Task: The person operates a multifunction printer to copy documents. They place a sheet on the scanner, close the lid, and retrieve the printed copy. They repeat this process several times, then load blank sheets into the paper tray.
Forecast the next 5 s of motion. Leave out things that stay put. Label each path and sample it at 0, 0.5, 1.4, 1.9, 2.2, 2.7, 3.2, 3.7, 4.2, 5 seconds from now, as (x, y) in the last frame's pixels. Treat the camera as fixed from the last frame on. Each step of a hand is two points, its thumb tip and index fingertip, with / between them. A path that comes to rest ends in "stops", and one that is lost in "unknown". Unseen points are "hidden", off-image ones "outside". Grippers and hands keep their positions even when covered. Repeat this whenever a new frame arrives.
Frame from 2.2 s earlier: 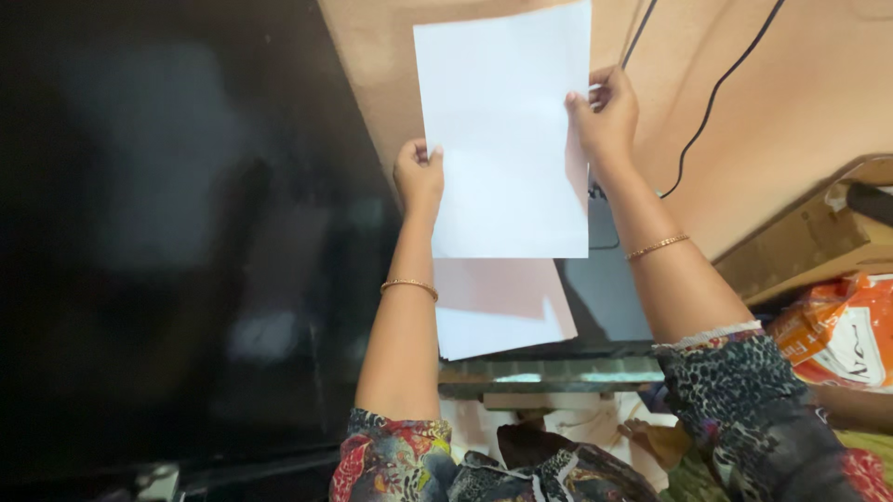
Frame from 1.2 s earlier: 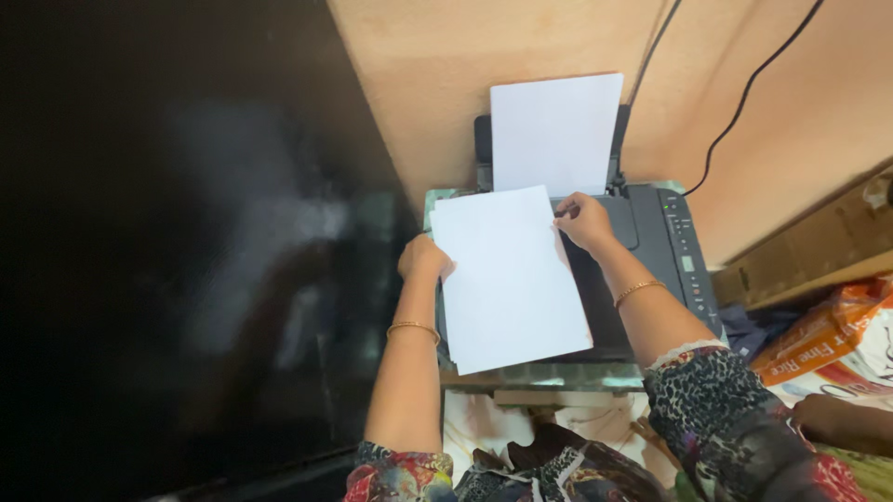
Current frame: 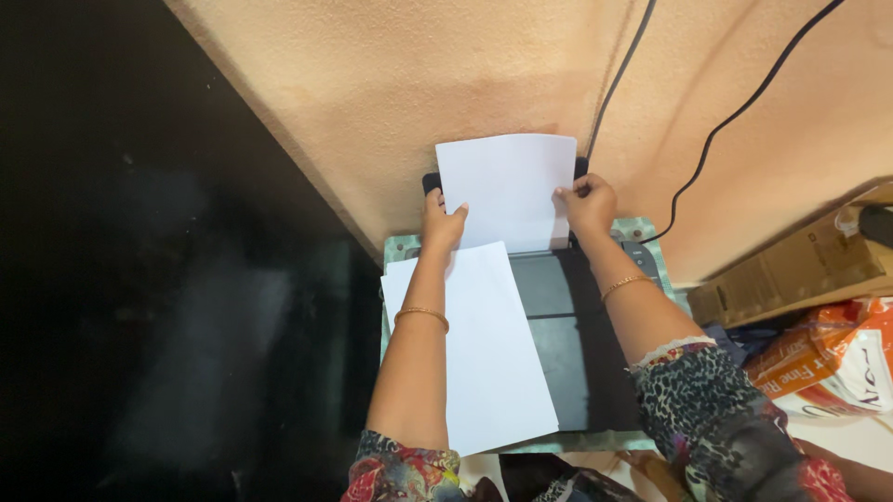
white paper sheet: (509, 195) (512, 177) (458, 211) (456, 306) (455, 314) (465, 331) (465, 331) (465, 331) (465, 331) hidden
white paper sheet: hidden (449, 203) (449, 203) (449, 203) (449, 203) (449, 203) (496, 177) (497, 171) (435, 161) (452, 301)
left hand: (466, 206)/(440, 190) (465, 200)/(434, 183) (411, 211)/(406, 213) (422, 301)/(410, 302) (421, 325)/(407, 325) (460, 214)/(442, 202) (466, 206)/(443, 194) (465, 205)/(443, 191) (445, 167)/(401, 150) (424, 296)/(419, 294)
right hand: (559, 190)/(573, 193) (578, 165)/(581, 165) (539, 141)/(548, 147) (512, 257)/(517, 235) (517, 257)/(519, 242) (554, 200)/(569, 194) (556, 191)/(572, 193) (580, 173)/(579, 174) (586, 103)/(588, 115) (541, 232)/(523, 225)

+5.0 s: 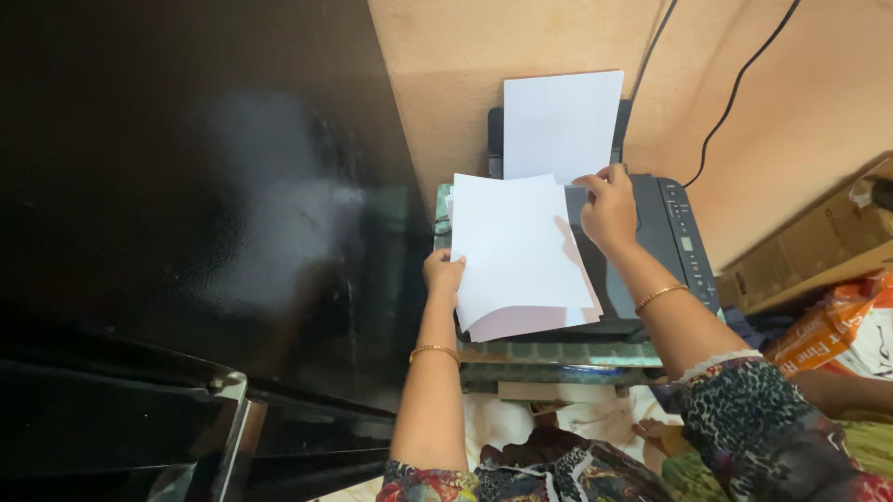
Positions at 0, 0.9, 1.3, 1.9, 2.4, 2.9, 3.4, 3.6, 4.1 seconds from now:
white paper sheet: (516, 247) (521, 263) (534, 283) (534, 283) (534, 283) (534, 283) (534, 283) (534, 283) hidden
white paper sheet: (560, 127) (560, 127) (560, 127) (560, 127) (579, 133) (589, 115) (579, 132) (547, 156) (522, 258)
left hand: (465, 258)/(459, 256) (471, 272)/(449, 260) (468, 237)/(453, 229) (518, 164)/(485, 151) (513, 168)/(486, 150) (519, 153)/(482, 134) (501, 151)/(496, 150) (479, 167)/(474, 169) (475, 250)/(463, 247)
right hand: (594, 196)/(577, 188) (572, 227)/(568, 217) (591, 192)/(591, 186) (609, 159)/(620, 149) (612, 153)/(618, 155) (639, 122)/(640, 127) (639, 97)/(642, 106) (598, 138)/(607, 132) (564, 242)/(576, 227)

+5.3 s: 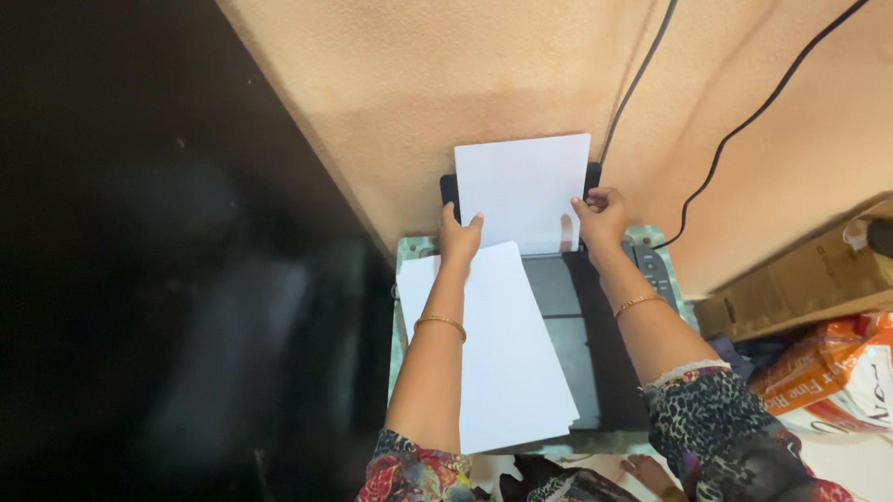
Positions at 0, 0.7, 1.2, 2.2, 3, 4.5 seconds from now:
white paper sheet: (522, 195) (522, 203) (521, 205) (529, 217) (525, 236) (477, 266)
left hand: (480, 214)/(450, 203) (474, 225)/(456, 212) (475, 224)/(455, 213) (517, 205)/(528, 149) (518, 202)/(521, 202) (435, 259)/(421, 256)
right hand: (573, 200)/(590, 192) (577, 201)/(584, 201) (584, 202)/(591, 201) (579, 202)/(579, 201) (574, 208)/(594, 186) (529, 248)/(538, 232)

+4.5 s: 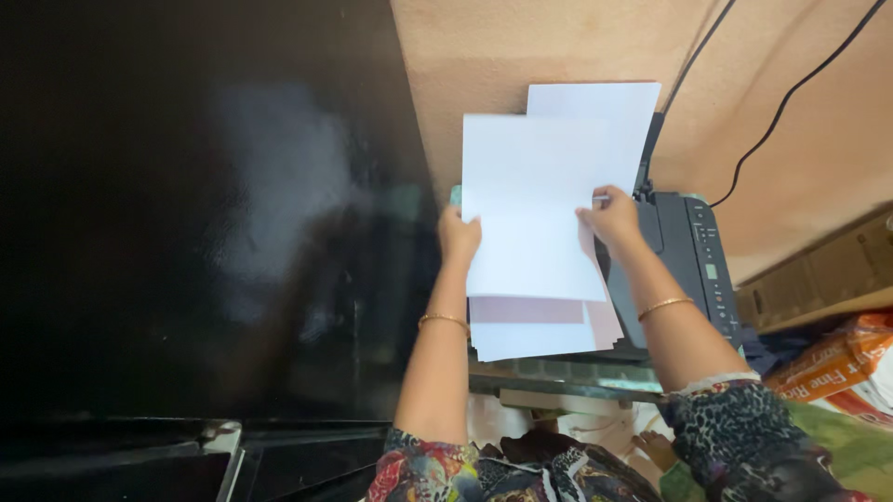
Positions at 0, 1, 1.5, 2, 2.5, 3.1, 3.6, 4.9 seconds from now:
white paper sheet: (536, 208) (553, 279) stops
white paper sheet: (611, 125) (611, 125) (611, 125) (618, 134) (622, 142) (623, 127) (629, 114) (533, 242)
left hand: (479, 214)/(465, 210) (530, 177)/(503, 155) (555, 141)/(518, 100) (557, 147)/(521, 107) (555, 139)/(523, 95) (554, 123)/(538, 126) (531, 120)/(523, 127) (487, 247)/(463, 233)
right hand: (576, 212)/(587, 198) (626, 173)/(632, 169) (648, 111)/(676, 93) (665, 103)/(673, 106) (673, 115)/(674, 119) (657, 113)/(683, 106) (689, 103)/(700, 116) (568, 220)/(588, 196)

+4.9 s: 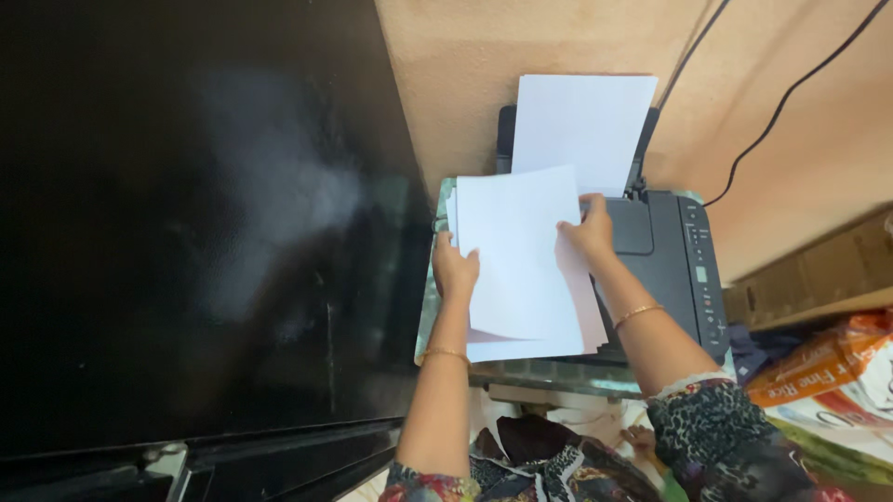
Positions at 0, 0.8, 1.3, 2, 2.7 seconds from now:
white paper sheet: (520, 252) (538, 285) stops
white paper sheet: (579, 132) (579, 132) (579, 132) (586, 141) (604, 152)
left hand: (476, 251)/(451, 236) (502, 199)/(484, 176) (543, 140)/(505, 116) (533, 144)/(502, 111) (539, 130)/(527, 127)
right hand: (560, 224)/(582, 200) (585, 188)/(609, 173) (635, 129)/(657, 124) (649, 135)/(652, 136) (662, 142)/(663, 146)

